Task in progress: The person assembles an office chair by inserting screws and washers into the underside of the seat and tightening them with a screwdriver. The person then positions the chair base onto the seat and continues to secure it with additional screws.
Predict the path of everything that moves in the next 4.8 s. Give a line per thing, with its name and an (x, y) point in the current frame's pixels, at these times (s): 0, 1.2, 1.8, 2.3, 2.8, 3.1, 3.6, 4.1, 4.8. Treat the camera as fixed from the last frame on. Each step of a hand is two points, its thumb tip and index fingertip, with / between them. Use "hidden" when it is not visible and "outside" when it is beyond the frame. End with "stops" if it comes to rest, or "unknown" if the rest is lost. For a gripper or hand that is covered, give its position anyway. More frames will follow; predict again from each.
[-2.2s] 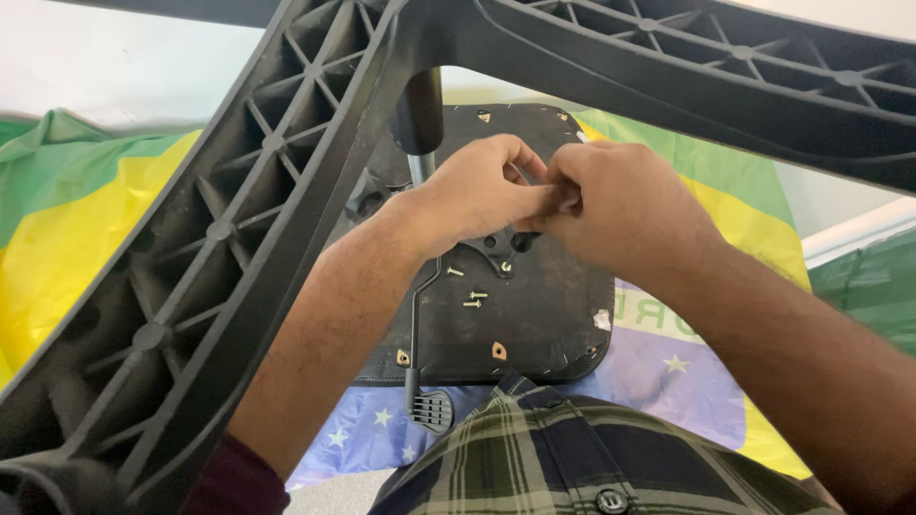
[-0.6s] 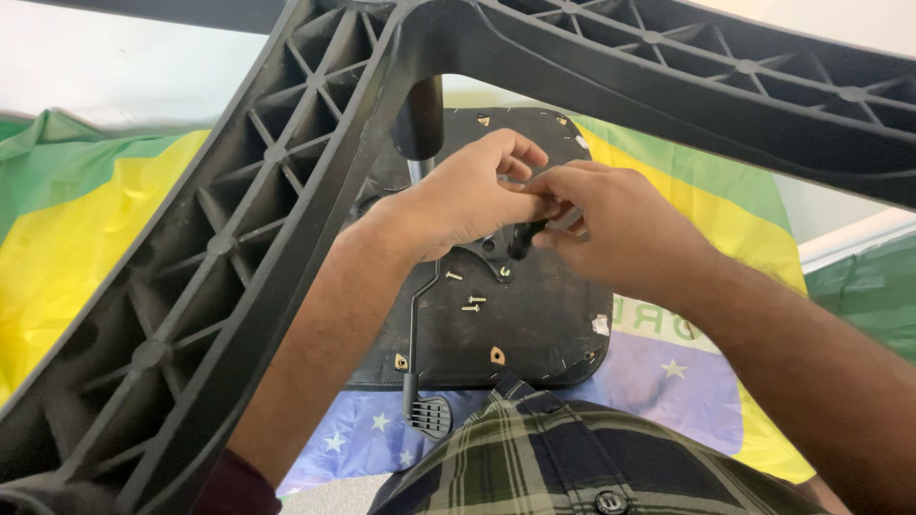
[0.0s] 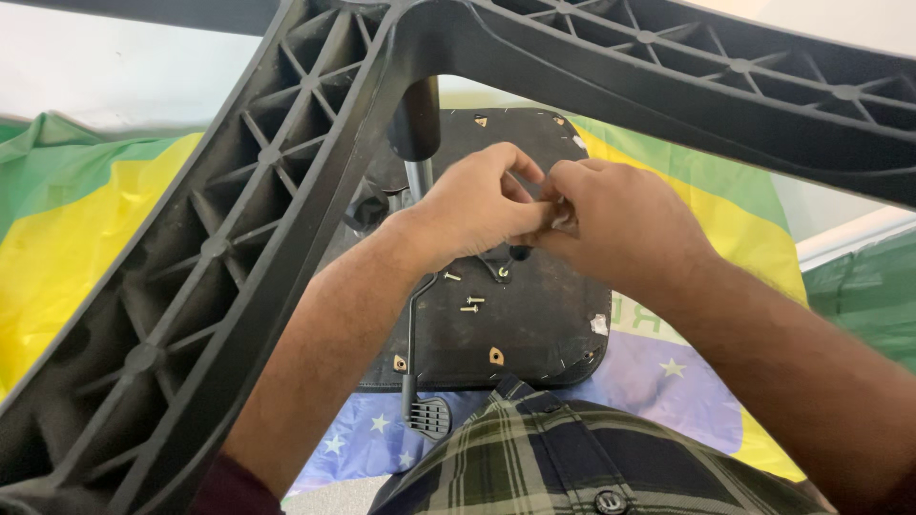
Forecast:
black-handled screwdriver: (522, 246) (602, 216) (588, 236) (646, 257) (661, 304) (598, 272) (600, 280) (594, 301) (610, 337)
black star-shaped chair base: (422, 26) (422, 26) (422, 26) (422, 26) (422, 26) (422, 26) (422, 26) (422, 26) (463, 17)
left hand: (554, 217)/(534, 179) (503, 271)/(496, 265) (495, 269)/(501, 267) (463, 283)/(463, 283) (382, 279)/(379, 278) (411, 276)/(402, 282) (463, 310)/(462, 314) (415, 304)/(418, 302) (299, 252)/(356, 266)
right hand: (533, 244)/(558, 210) (621, 211)/(640, 186) (602, 239)/(623, 205) (691, 177)/(669, 200) (611, 243)/(615, 259) (568, 284)/(582, 268) (567, 296)/(585, 278) (563, 303)/(573, 297) (545, 312)/(548, 296)

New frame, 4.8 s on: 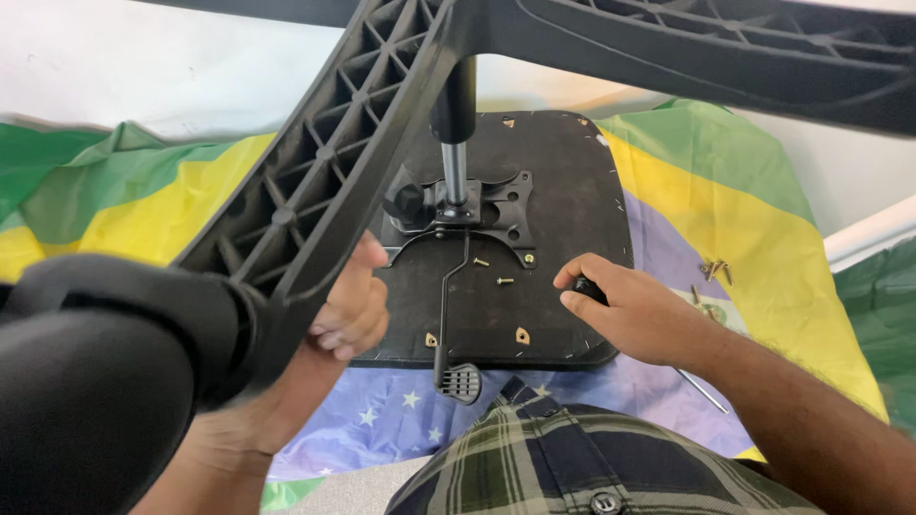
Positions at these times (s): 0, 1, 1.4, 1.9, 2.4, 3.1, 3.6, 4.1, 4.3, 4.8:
black-handled screwdriver: (630, 326) (615, 310) (702, 399) (706, 398) (684, 398) (710, 382) (710, 357) (702, 351) (714, 354) (634, 265)
black chair seat with mounting plate: (465, 237) (465, 237) (512, 229) (506, 243) (514, 241) (527, 243) (517, 240) (512, 237) (509, 240) (544, 229)
black star-shaped chair base: (469, 11) (510, 16) (528, 24) (534, 36) (547, 40) (564, 51) (537, 45) (515, 31) (505, 29) (570, 23)
left hand: (319, 241)/(373, 255) (609, 228)/(598, 248) (373, 293)/(346, 300) (353, 287)/(329, 314) (380, 287)/(352, 306) (401, 307)/(375, 329) (400, 316)/(376, 338) (397, 310)/(361, 330) (371, 288)/(337, 291) (411, 235)/(308, 145)
right hand: (563, 301)/(567, 285) (588, 319)/(597, 303) (626, 334)/(669, 317) (638, 328)/(658, 353) (646, 334)/(663, 349) (673, 318)/(687, 328) (667, 293)/(681, 303) (660, 288)/(674, 301) (656, 292)/(681, 305) (620, 267)/(632, 249)

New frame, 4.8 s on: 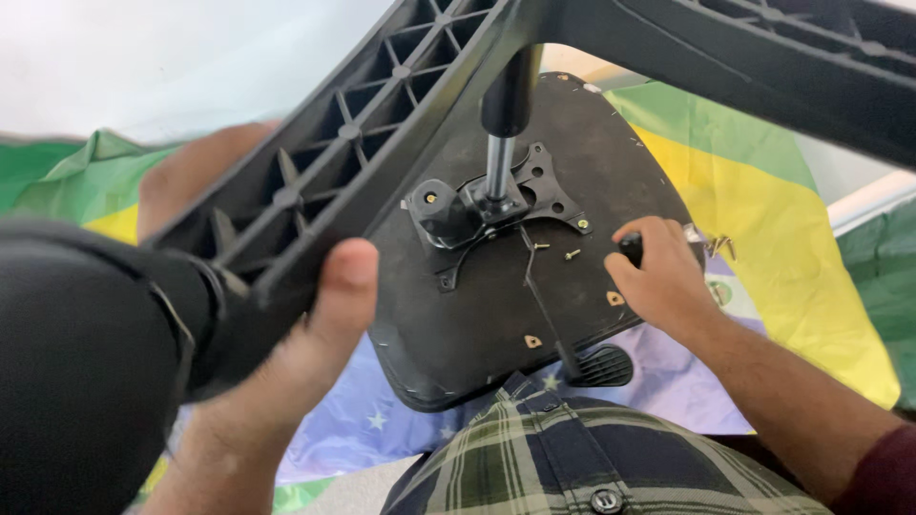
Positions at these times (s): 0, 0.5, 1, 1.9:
black-handled screwdriver: (631, 253) (614, 254) (619, 269) (557, 267)
black chair seat with mounting plate: (518, 236) (543, 219) (523, 236) (523, 236)
black star-shaped chair base: (537, 9) (601, 35) (593, 49) (593, 49)
left hand: (380, 249)/(267, 160) (408, 182)/(384, 121) (455, 303)/(461, 298) (459, 287)/(453, 282)
right hand: (617, 256)/(628, 237) (585, 230)/(595, 212) (588, 237)/(598, 217) (522, 240)/(531, 220)

